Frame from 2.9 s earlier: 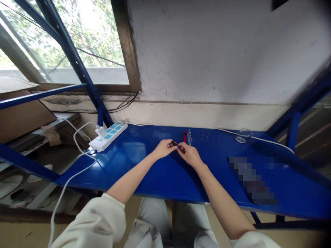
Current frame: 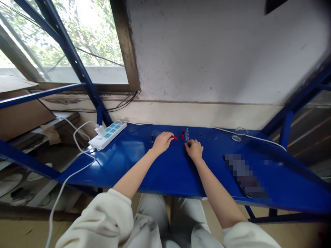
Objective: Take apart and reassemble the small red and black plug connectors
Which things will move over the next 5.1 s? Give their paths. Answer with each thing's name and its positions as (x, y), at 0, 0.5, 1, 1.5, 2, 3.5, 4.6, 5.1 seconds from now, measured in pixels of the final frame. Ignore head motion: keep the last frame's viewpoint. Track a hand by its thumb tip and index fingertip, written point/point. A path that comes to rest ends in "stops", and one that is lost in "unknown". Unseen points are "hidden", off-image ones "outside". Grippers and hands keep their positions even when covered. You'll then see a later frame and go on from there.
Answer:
red plug connector: (175, 138) (171, 139) (171, 140) (172, 142) (168, 142) (156, 138) stops
red plug connector: (183, 137) (183, 137) (183, 137) (183, 137) (183, 137) hidden (173, 140) (175, 140)
left hand: (173, 138)/(174, 137) (166, 140)/(167, 138) (167, 140)/(167, 139) (169, 143)/(170, 141) (153, 140)/(154, 141) (168, 144)/(170, 139) (173, 140)/(172, 140) (174, 142)/(174, 141)
right hand: (187, 143)/(188, 144) (177, 145)/(177, 146) (177, 144)/(178, 146) (175, 143)/(175, 143) (169, 146)/(170, 146) (183, 135)/(183, 132) (186, 140)/(188, 140) (187, 140)/(187, 140)

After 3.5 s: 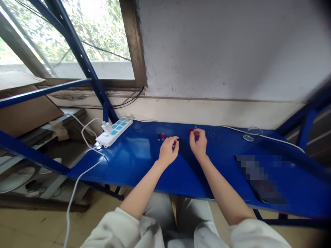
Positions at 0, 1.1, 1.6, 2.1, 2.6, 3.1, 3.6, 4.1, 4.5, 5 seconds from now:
red plug connector: hidden (182, 138) (185, 138) (184, 138) (185, 136) (186, 138) (178, 137) (168, 136) stops
left hand: (177, 143)/(179, 138) (182, 139)/(181, 139) (183, 141)/(182, 140) (182, 140)/(181, 139) (183, 141)/(184, 132) (182, 142)/(185, 136) (175, 136)/(177, 133) (157, 131)/(159, 131) (159, 132)/(161, 131) (188, 141)/(191, 132)
right hand: (193, 134)/(193, 130) (195, 139)/(196, 138) (195, 139)/(196, 139) (188, 140)/(188, 141) (189, 141)/(188, 142) (187, 141)/(187, 142) (176, 140)/(176, 140) (167, 139)/(168, 139) (168, 140)/(170, 139) (195, 140)/(195, 138)

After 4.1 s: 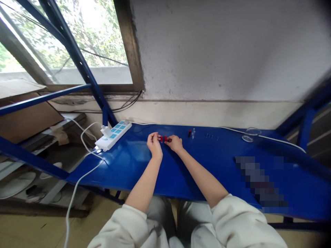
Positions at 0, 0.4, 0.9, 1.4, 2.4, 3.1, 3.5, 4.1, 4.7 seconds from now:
black plug connector: (189, 135) (189, 135) (189, 135) (189, 135) (178, 139) (177, 141) (176, 139) (175, 140) (181, 140)
clear plastic sleeve: hidden hidden hidden hidden (193, 135) (190, 135) (190, 136) (187, 137) (186, 138)
left hand: (155, 134)/(157, 134) (157, 135)/(159, 134) (186, 144)/(189, 134) (187, 141)/(191, 131) (180, 141)/(178, 140) (179, 141)/(177, 140) (177, 140)/(175, 139) (176, 139)/(175, 138) (183, 144)/(182, 134)
right hand: (166, 142)/(167, 142) (166, 143)/(168, 142) (193, 142)/(193, 140) (193, 143)/(192, 139) (190, 142)/(190, 138) (188, 141)/(188, 140) (196, 134)/(195, 136) (192, 135)/(192, 137) (191, 136)/(191, 137)

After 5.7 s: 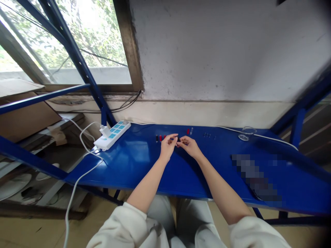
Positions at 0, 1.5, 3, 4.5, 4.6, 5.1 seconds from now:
black plug connector: (176, 141) (169, 138) stops
red plug connector: (188, 132) (188, 131) (177, 135) (175, 137) stops
clear plastic sleeve: (192, 131) (192, 131) (182, 136) hidden hidden hidden
left hand: (177, 138)/(177, 134) (184, 148)/(185, 151) (174, 138)/(174, 136) (165, 136)/(168, 136) (165, 135)/(168, 136) (180, 143)/(180, 147)
right hand: (179, 143)/(180, 142) (186, 134)/(189, 135) (183, 139)/(181, 138) (174, 141)/(174, 141) (174, 140)/(174, 141) (185, 142)/(185, 140)

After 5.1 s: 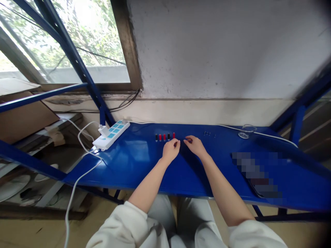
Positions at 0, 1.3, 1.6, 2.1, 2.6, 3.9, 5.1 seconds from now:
red plug connector: (174, 136) (174, 136) (174, 135) (181, 137) (183, 138) (178, 142) (188, 129)
clear plastic sleeve: hidden hidden hidden (187, 137) (187, 138) (180, 138) (191, 128)
left hand: (180, 142)/(180, 145) (177, 141)/(178, 139) (177, 140)/(174, 129) (177, 138)/(178, 135) (179, 138)/(179, 137) (178, 137)/(179, 138) (178, 143)/(181, 143)
right hand: (185, 141)/(185, 139) (188, 140)/(185, 141) (187, 141)/(184, 141) (189, 136)/(186, 140) (188, 135)/(188, 144) (179, 144)/(180, 145) (188, 132)/(188, 132)

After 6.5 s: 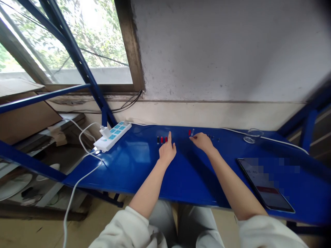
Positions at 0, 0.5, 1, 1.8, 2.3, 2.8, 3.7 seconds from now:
black plug connector: (170, 139) (175, 139) (181, 141) (181, 143) (180, 142) (181, 143) (179, 143)
left hand: (174, 143)/(169, 132) (173, 140)/(175, 137) (181, 142)/(182, 141) (178, 140)/(180, 148) (177, 138)/(178, 143) (179, 141)/(180, 145) (181, 141)/(180, 144)
right hand: (190, 138)/(193, 141) (187, 141)/(184, 144) (189, 140)/(189, 149) (187, 142)/(187, 150) (185, 144)/(185, 140) (188, 141)/(187, 148) (186, 142)/(184, 142)

